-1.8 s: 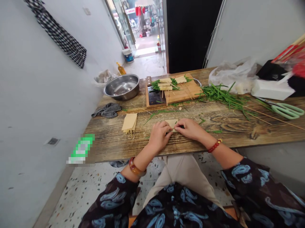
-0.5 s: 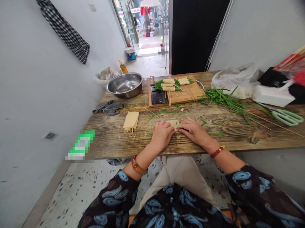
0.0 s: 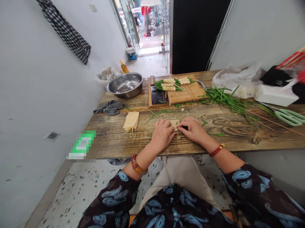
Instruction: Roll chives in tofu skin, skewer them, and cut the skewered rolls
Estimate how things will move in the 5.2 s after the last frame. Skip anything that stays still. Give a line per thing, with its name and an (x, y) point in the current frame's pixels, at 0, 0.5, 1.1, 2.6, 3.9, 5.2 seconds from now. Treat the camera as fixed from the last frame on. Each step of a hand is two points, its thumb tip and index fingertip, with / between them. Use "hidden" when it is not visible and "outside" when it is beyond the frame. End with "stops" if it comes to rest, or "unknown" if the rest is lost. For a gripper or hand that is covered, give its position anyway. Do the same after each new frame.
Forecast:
tofu skin roll with chives: (174, 125) (176, 127) (174, 125) (173, 124) (174, 121) (180, 116)
left hand: (175, 131)/(173, 132) (175, 129)/(173, 132) (174, 130)/(173, 130) (172, 126)/(171, 126) (173, 123)/(171, 123) (179, 117)/(176, 117)
right hand: (178, 128)/(177, 129) (181, 125)/(178, 124) (178, 129)/(177, 129) (177, 126)/(176, 125) (176, 120)/(176, 120) (181, 114)/(180, 117)

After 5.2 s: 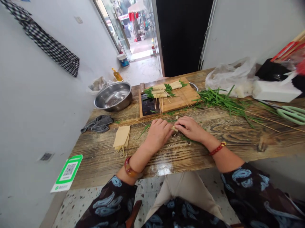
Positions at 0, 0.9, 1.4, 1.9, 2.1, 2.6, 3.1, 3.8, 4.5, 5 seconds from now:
tofu skin roll with chives: (174, 129) (170, 126) (167, 126) (167, 124) (166, 124) (167, 125) (166, 124) stops
bamboo skewer: (266, 126) (266, 126) (266, 126) (266, 126) (249, 114) (267, 118) (195, 110) (170, 132) stops
left hand: (173, 130)/(170, 130) (171, 126)/(171, 127) (172, 126)/(171, 126) (168, 125)/(168, 125) (167, 125)/(168, 125) (166, 127)/(167, 127) (165, 126)/(166, 128) (165, 125)/(165, 126) stops
right hand: (175, 126)/(175, 130) (173, 125)/(171, 125) (174, 123)/(171, 121) (220, 106)/(221, 105) (221, 106)/(222, 106) (227, 101)/(225, 97) (193, 111)/(187, 106) (173, 134)/(166, 129) (174, 132)/(167, 125) (175, 132)/(167, 124)

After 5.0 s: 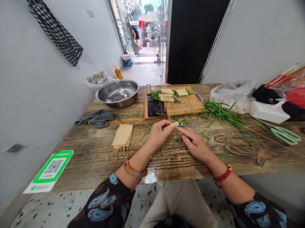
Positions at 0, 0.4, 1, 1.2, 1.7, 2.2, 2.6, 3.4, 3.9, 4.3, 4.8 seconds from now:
tofu skin roll with chives: (172, 126) (172, 125) (173, 126) (173, 126) (173, 126) (172, 126) (169, 123) (176, 130) (193, 127) stops
bamboo skewer: (181, 134) (181, 133) (181, 134) (181, 133) (182, 135) (180, 134) (176, 133) (185, 141) (206, 132) stops
left hand: (175, 127)/(174, 127) (175, 126)/(174, 127) (173, 128)/(175, 126) (173, 128)/(174, 127) (173, 129)/(173, 128) (174, 128)/(174, 128) (172, 125)/(172, 123) (175, 133)/(176, 132) (170, 128)/(171, 126) (163, 126)/(165, 126) (125, 144)/(121, 141)
right hand: (183, 137)/(175, 128) (183, 137)/(175, 128) (183, 136)/(176, 127) (183, 135)/(175, 128) (182, 134)/(175, 128) (178, 130)/(176, 131) (181, 135)/(177, 134) (179, 136)/(177, 137) (199, 127)/(197, 124) (185, 158)/(180, 152) (188, 155)/(183, 150)

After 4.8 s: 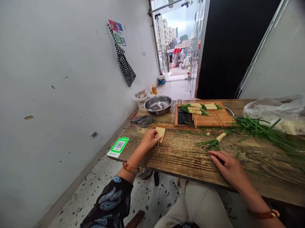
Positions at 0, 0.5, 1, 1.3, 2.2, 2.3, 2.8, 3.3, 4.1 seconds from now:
square tofu skin sheet: (160, 134) (161, 133) (161, 134) (159, 133) (188, 148) (187, 149) (191, 153) (187, 153) (165, 146)
square tofu skin sheet: (160, 133) (160, 133) (161, 133) (159, 132) (190, 147) (189, 147) (193, 151) (190, 152) (167, 146)
left hand: (160, 138)/(158, 136) (160, 138)/(159, 139) (160, 140)/(159, 140) (155, 133)/(153, 135) (180, 140)/(180, 141) (181, 146)/(181, 142) (146, 135)/(145, 134) (155, 144)/(155, 146) (153, 147)/(152, 147)
right hand: (212, 157)/(208, 153) (214, 157)/(209, 154) (214, 157)/(209, 155) (213, 158)/(209, 155) (187, 146)/(187, 142) (187, 145)/(187, 142) (192, 148)/(192, 147) (187, 149)/(187, 148) (164, 143)/(159, 140)

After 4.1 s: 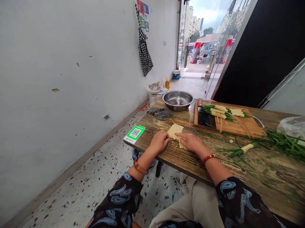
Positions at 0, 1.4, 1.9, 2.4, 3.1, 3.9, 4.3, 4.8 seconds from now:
square tofu skin sheet: (183, 142) (225, 162) (222, 161) (219, 160) (230, 153) (198, 145) (203, 151) (209, 143)
square tofu skin sheet: (183, 142) (219, 160) (217, 160) (214, 159) (225, 150) (196, 144) (200, 145) (188, 130)
thin tofu skin scraps: (169, 139) (225, 109) outside hidden hidden hidden hidden hidden
left hand: (170, 140)/(169, 140) (243, 113)/(231, 112) outside outside (233, 151)/(230, 148) (201, 141)/(199, 145) (202, 143)/(203, 147) (186, 128)/(184, 130)
right hand: (182, 139)/(176, 134) (227, 159)/(222, 158) unknown

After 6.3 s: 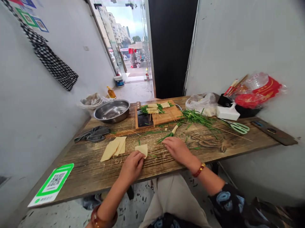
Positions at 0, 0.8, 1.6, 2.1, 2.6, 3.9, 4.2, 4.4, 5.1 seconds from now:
tofu skin roll with chives: (174, 130) (169, 125) (173, 127) stops
square tofu skin sheet: (142, 151) (165, 144) (159, 143) (159, 144) (157, 145) (155, 147) (151, 158) stops
bunch of green chives: (194, 117) (194, 117) (202, 110) (195, 114) (199, 110) (197, 108) (180, 117) (166, 125) (151, 128)
left hand: (143, 158)/(146, 160) (165, 156)/(167, 156) (164, 156)/(163, 153) (164, 156)/(163, 155) (163, 156)/(162, 155) (162, 156)/(162, 156) (162, 142)/(163, 139) (172, 132)/(171, 128) (151, 122)/(153, 124)
right hand: (166, 145)/(162, 144) (168, 128)/(166, 127) (204, 111)/(203, 113) (199, 112)/(199, 114) (201, 111)/(201, 112) (196, 108)/(197, 112) unknown

